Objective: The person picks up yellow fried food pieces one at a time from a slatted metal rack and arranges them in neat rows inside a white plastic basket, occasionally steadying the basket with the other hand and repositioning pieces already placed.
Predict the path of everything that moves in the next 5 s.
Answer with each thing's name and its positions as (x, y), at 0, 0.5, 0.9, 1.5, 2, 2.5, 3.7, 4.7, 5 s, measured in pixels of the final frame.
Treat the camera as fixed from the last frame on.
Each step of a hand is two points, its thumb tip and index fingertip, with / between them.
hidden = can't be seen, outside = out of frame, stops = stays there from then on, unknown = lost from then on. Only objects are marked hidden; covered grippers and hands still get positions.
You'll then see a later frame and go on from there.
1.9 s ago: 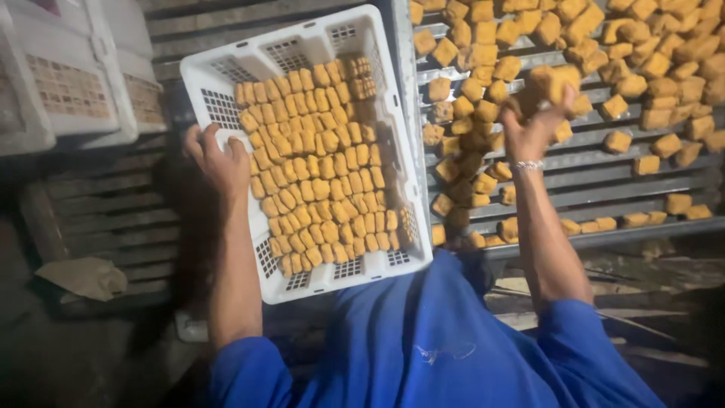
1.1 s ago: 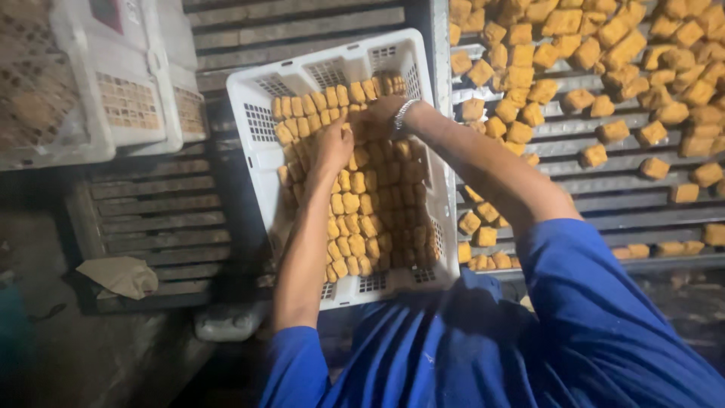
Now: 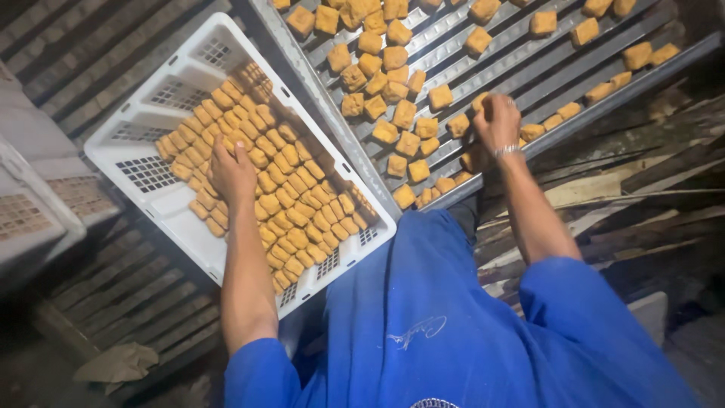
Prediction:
handful of yellow fried pieces: (481, 107) (429, 127) (432, 103) (398, 99) (373, 107) (372, 83) (197, 147) hidden hidden
left hand: (241, 140)/(218, 131) (239, 137)/(215, 129) (234, 132)/(212, 124) (232, 126)/(209, 117) (224, 133)/(209, 120) (222, 133)/(210, 129) (167, 137)/(184, 156) (183, 151)/(162, 139) (156, 189)/(126, 180)
right hand: (476, 111)/(484, 102) (430, 139)/(435, 119) (424, 114)/(433, 90) (398, 103)/(395, 85) (375, 132)/(373, 98) (360, 110)/(368, 65) (206, 146)/(212, 138) (419, 171)/(411, 165) (409, 177)/(402, 158)

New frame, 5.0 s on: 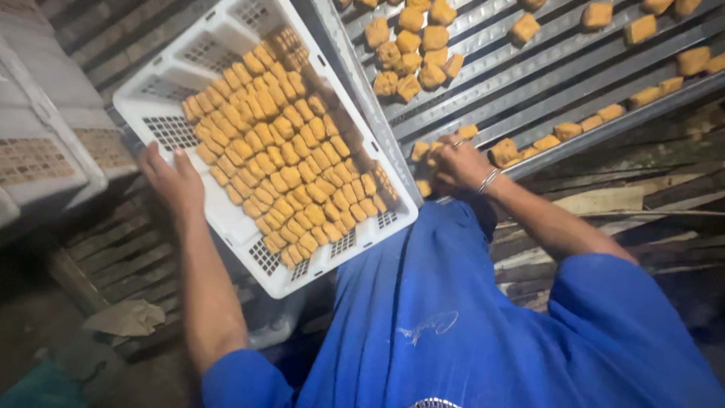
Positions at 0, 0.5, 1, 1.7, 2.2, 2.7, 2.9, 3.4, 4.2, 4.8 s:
handful of yellow fried pieces: (436, 155) (428, 77) (409, 78) outside (396, 3) outside (233, 53) (259, 57) hidden hidden
handful of yellow fried pieces: hidden hidden hidden hidden hidden hidden hidden hidden (451, 18) (462, 30)
left hand: (181, 150)/(151, 137) (195, 154)/(170, 145) (194, 151)/(170, 141) (194, 153)/(172, 142) (195, 149)/(173, 138) (217, 112)/(206, 96) (239, 86)/(246, 104) (230, 56)/(234, 50) (246, 83)/(232, 64) (248, 79)/(232, 65)
right hand: (438, 169)/(434, 150) (425, 92)/(423, 71) (405, 98)/(405, 64) (437, 23)/outside (403, 19)/outside (329, 10)/outside (262, 55)/(232, 48) (283, 75)/(261, 76) (449, 21)/outside (460, 54)/(463, 30)

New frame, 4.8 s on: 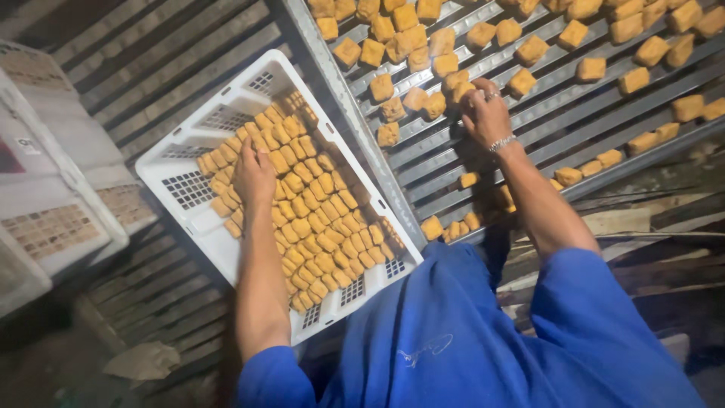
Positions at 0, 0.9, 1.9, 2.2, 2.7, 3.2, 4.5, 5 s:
handful of yellow fried pieces: (463, 93) (408, 90) (397, 92) (387, 89) (349, 64) (333, 116) (224, 161) hidden
left hand: (262, 144)/(246, 131) (263, 144)/(248, 129) (263, 144)/(247, 130) (260, 142)/(246, 128) (279, 134)/(276, 110) (304, 157)/(297, 137) (215, 170)/(222, 174) (205, 211)/(184, 199)
right hand: (462, 113)/(464, 94) (410, 106)/(405, 81) (388, 116)/(392, 79) (388, 103)/(381, 79) (331, 115)/(378, 43) (329, 158)/(352, 100) (234, 181)/(218, 159) (395, 65)/(393, 21)

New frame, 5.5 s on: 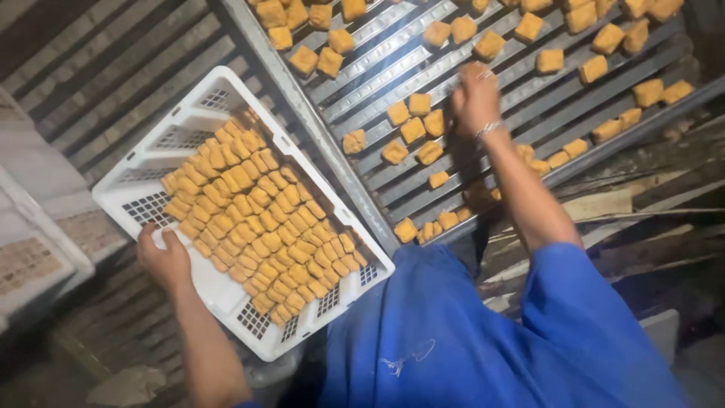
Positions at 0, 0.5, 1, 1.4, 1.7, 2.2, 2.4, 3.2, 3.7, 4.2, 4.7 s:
handful of yellow fried pieces: (464, 82) (469, 126) (449, 121) (437, 147) (414, 121) (418, 127) (397, 147) (216, 117) (226, 132) (225, 134) hidden
left hand: (167, 229)/(152, 223) (165, 228)/(150, 222) (166, 229)/(153, 223) (169, 229)/(157, 223) (168, 227)/(155, 220) (169, 226)/(156, 219) (173, 227)/(159, 220) (208, 158)/(204, 147) (210, 150)/(210, 149) (212, 134)/(209, 135) (195, 153)/(183, 143)
right hand: (457, 85)/(458, 73) (465, 137)/(473, 123) (439, 134)/(453, 114) (425, 161)/(437, 135) (402, 135)/(416, 102) (400, 148)/(415, 118) (386, 168)/(396, 139) (261, 125)/(220, 114) (237, 127)/(208, 115) (230, 143)/(213, 133) (418, 96)/(423, 75)

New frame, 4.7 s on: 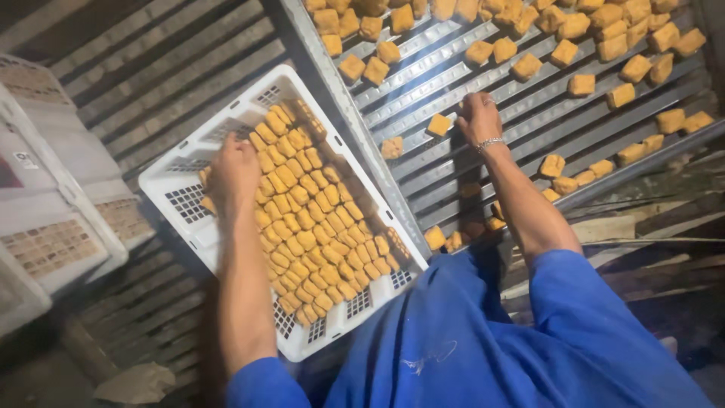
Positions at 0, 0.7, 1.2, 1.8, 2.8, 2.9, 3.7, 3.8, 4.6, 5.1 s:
handful of yellow fried pieces: (469, 107) (392, 148) (386, 37) (380, 72) (363, 37) (362, 34) (311, 8) (308, 9) (426, 73) (433, 89)
yellow fried piece: hidden hidden hidden hidden hidden hidden (311, 64) (300, 64) (185, 58) (201, 46)
left hand: (245, 147)/(232, 137) (198, 216)/(163, 208) (206, 219)/(168, 211) (215, 217)/(173, 206) (220, 214)/(178, 205) (220, 211)/(179, 204) (285, 181)/(255, 162) (287, 181)/(256, 162) (190, 61)/(181, 43) (206, 27)/(192, 15)
right hand: (460, 108)/(467, 88) (389, 147)/(388, 138) (379, 51)/(392, 7) (377, 62)/(385, 52) (353, 67)/(352, 13) (348, 62)/(355, 8) (317, 31)/outside (314, 39)/outside (397, 89)/(454, 56) (406, 114)/(465, 77)

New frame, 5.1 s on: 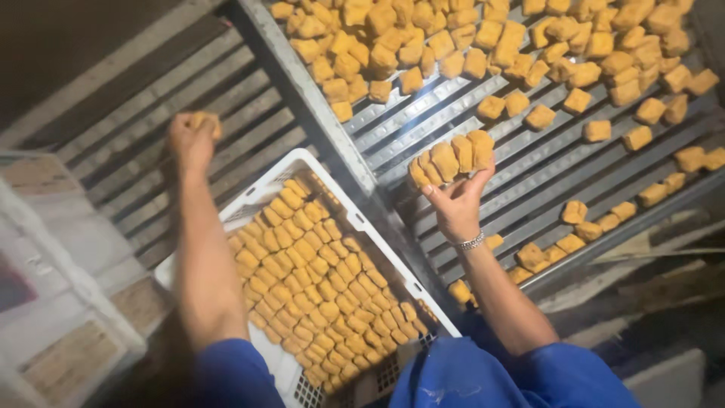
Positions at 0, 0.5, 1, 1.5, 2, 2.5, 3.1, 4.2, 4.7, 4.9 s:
handful of yellow fried pieces: (451, 160) (391, 198) (301, 205) (231, 240) (243, 236) (233, 245) hidden hidden hidden hidden
yellow fried piece: (206, 125) (359, 205) hidden hidden hidden hidden hidden hidden hidden hidden
cluster of yellow fried pieces: hidden hidden hidden hidden hidden hidden (476, 8) (517, 100) (543, 106) (543, 106)
left hand: (211, 107)/(196, 96) (344, 193)/(370, 179) (280, 231)/(281, 214) (312, 255)/(283, 242) (240, 259)/(228, 252) (218, 238)/(208, 236) (215, 295)/(187, 299) (218, 292)/(186, 298) unknown
right hand: (426, 188)/(483, 145) (394, 230)/(424, 195) (320, 232)/(305, 203) (234, 239)/(220, 220) (240, 237)/(231, 218) (258, 249)/(220, 240) (435, 19)/outside (532, 91)/(536, 64) (587, 99)/(608, 76) (625, 96)/(655, 85)

